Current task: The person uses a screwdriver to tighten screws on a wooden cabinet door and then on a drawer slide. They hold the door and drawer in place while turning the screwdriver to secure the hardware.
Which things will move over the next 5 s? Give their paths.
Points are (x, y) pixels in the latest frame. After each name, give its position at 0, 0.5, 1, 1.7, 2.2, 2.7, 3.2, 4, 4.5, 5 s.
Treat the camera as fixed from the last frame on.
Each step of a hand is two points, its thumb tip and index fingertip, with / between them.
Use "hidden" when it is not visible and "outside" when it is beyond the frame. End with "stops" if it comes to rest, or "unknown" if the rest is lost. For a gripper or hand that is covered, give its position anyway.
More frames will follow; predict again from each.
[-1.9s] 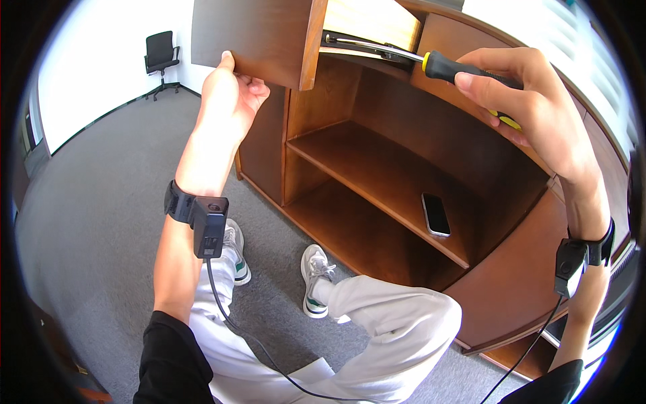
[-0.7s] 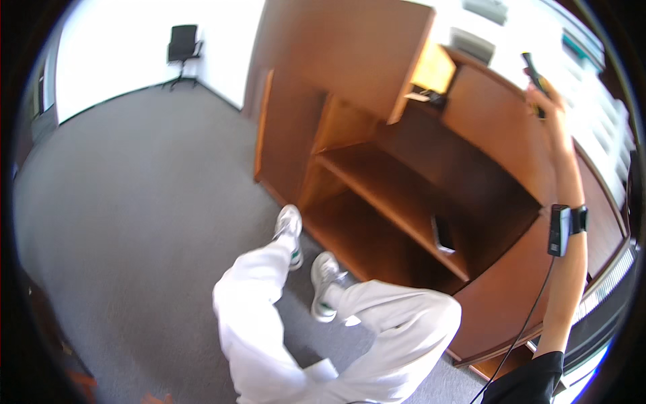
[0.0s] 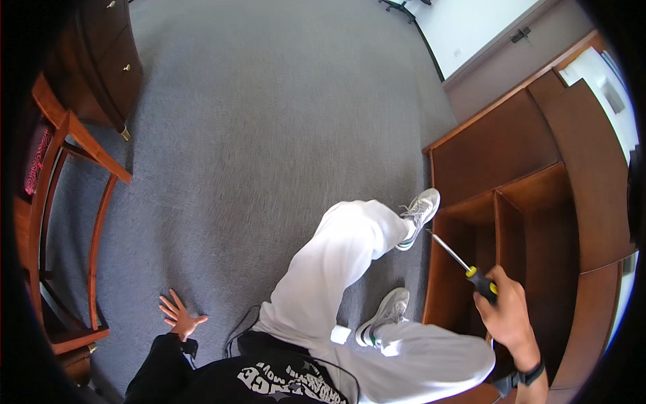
black and yellow screwdriver: (475, 278) (392, 253) (312, 324) (376, 235) (436, 186) (373, 236) (357, 213) (368, 203) (392, 189) (371, 205)
white foam mat: (340, 334) (340, 334) (314, 331) (364, 248) (394, 180) (373, 194) (372, 179) (380, 172) stops
left hand: (208, 319)/(169, 292) (199, 317)/(170, 299) (308, 213)/(298, 202) (224, 127)/(223, 125) (314, 111)/(304, 96) (286, 122)/(286, 108) (275, 114)/(282, 117) (312, 119)/(296, 95) (309, 123)/(293, 100) (321, 116)/(332, 100)
right hand: (486, 295)/(493, 285) (389, 265)/(394, 261) (322, 327)/(315, 321) (383, 245)/(380, 242) (431, 188)/(440, 188) (363, 232)/(368, 238) (350, 204)/(351, 214) (359, 194)/(362, 205) (386, 181)/(385, 189) (364, 198)/(371, 209)

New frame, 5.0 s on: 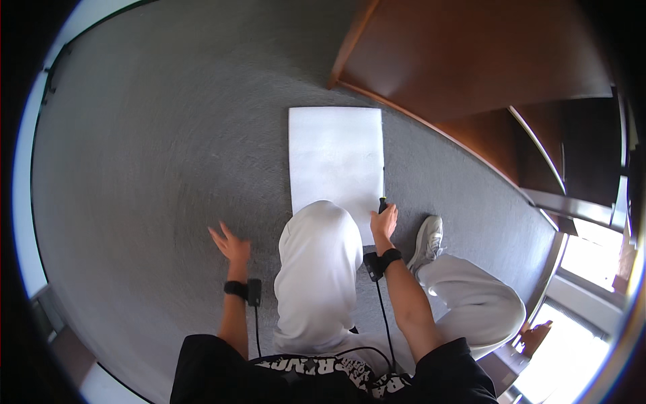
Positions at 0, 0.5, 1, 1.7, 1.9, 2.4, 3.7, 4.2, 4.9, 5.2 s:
black and yellow screwdriver: (383, 204) (402, 194) (376, 205) (500, 256) (525, 335) (528, 393) hidden hidden hidden (626, 242)
left hand: (249, 240)/(219, 224) (235, 152)/(200, 147) (236, 159)/(199, 156) (246, 167)/(224, 156) (242, 169)/(226, 159) (346, 107)/(357, 97) unknown
right hand: (374, 212)/(388, 206) (394, 202)/(404, 196) (377, 219)/(377, 206) (485, 270)/(489, 264) (514, 349)/(501, 340) outside/(532, 379) unknown

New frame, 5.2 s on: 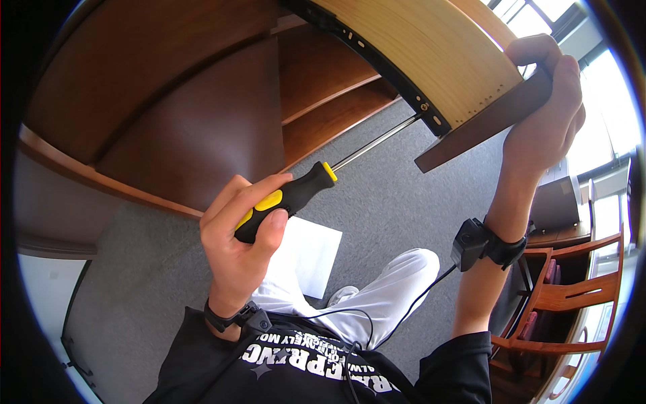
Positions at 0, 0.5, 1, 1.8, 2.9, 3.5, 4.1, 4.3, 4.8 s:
black and yellow screwdriver: (317, 179) (317, 175) (316, 174) (326, 177) (326, 206) (328, 201) (336, 207) stops
left hand: (280, 211)/(282, 179) (278, 203)/(283, 177) (275, 204)/(279, 175) (289, 219)/(276, 187) (294, 250)/(283, 231) (295, 244)/(290, 229) (301, 245)/(302, 228) (302, 244)/(303, 230) (313, 243)/(306, 221)
right hand: (571, 69)/(510, 52) (573, 74)/(518, 52) (572, 78)/(523, 53) (576, 73)/(517, 47) (568, 56)/(519, 48) (573, 71)/(503, 43) (575, 77)/(509, 31) stops

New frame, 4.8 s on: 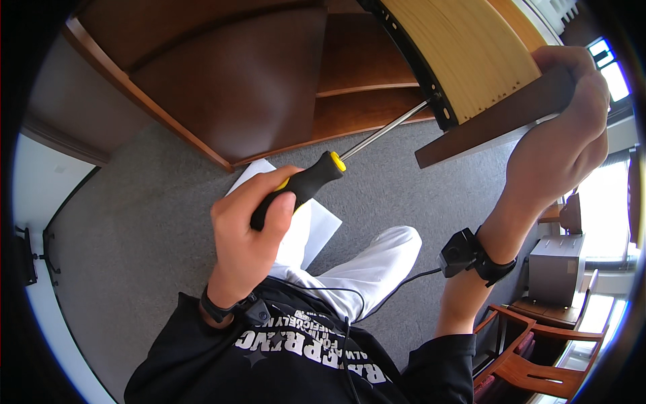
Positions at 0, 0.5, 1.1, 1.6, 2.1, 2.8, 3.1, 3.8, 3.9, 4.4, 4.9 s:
black and yellow screwdriver: (326, 169) (313, 135) (324, 102) (320, 105) (326, 126) (326, 104) (309, 118) (306, 117) (307, 114) (310, 109) (305, 91)
left hand: (290, 193)/(293, 172) (260, 155)/(259, 145) (234, 129)/(248, 86) (269, 122)/(271, 95) (279, 160)/(312, 110) (280, 136)/(298, 101) (218, 169)/(273, 92) (221, 88)/(273, 103) (232, 96)/(276, 108) (231, 155)/(235, 103) (219, 102)/(236, 77)
right hand: (596, 98)/(541, 52) (598, 94)/(539, 58) (596, 89)/(539, 58) (587, 76)/(536, 58) (604, 92)/(551, 71) (601, 85)/(550, 67) (599, 85)/(546, 68) (593, 83)/(542, 71) (591, 83)/(541, 73) (591, 84)/(543, 72) (523, 184)/(523, 153)

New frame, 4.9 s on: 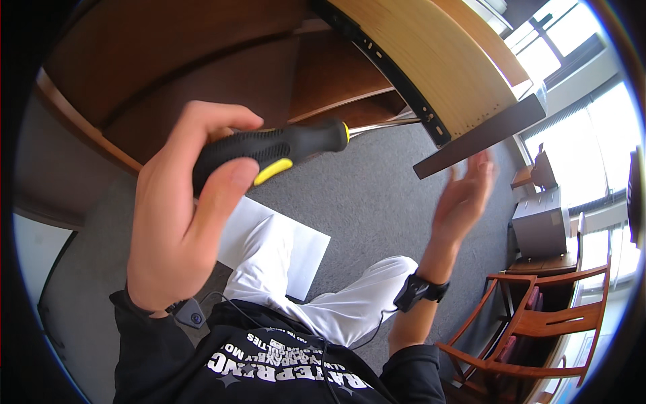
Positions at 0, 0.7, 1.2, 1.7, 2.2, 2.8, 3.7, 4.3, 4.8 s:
black and yellow screwdriver: (321, 137) (320, 149) (321, 144) (326, 158) (325, 154) (327, 149) (309, 128) (349, 166) (353, 172)
left hand: (244, 159)/(244, 128) (254, 214)/(237, 147) (260, 215)/(226, 146) (285, 255)/(216, 142) (252, 203)/(225, 172) (257, 205)/(236, 146) (230, 129)/(214, 142) (294, 279)/(232, 189) (300, 262)/(242, 191)
right hand: (496, 167)/(490, 140) (456, 162)/(451, 143) (455, 163)/(451, 142) (456, 163)/(451, 140) (456, 159)/(450, 140) (456, 157)/(448, 139) (456, 162)/(449, 138) (456, 162)/(443, 142) (451, 157)/(438, 138)

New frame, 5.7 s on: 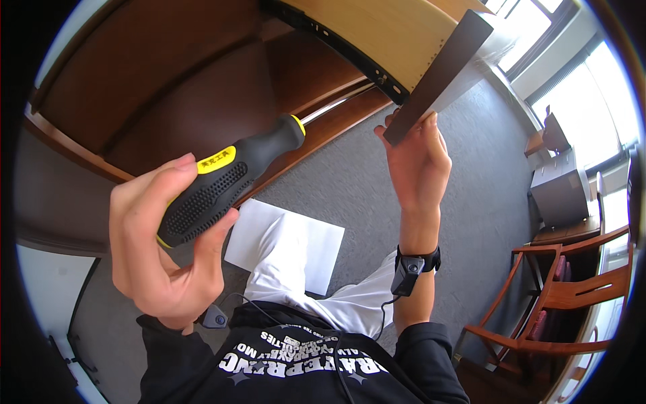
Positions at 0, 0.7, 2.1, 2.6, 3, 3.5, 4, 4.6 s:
black and yellow screwdriver: (283, 136) (276, 136) (263, 131) (265, 133) (261, 133) (264, 134) (263, 134) (263, 144)
left hand: (224, 200)/(187, 167) (228, 218)/(152, 156) (205, 173)/(183, 138) (208, 216)/(154, 148) (204, 192)/(175, 133) (191, 177)/(176, 136) (169, 176)/(154, 138) (200, 192)/(178, 149)

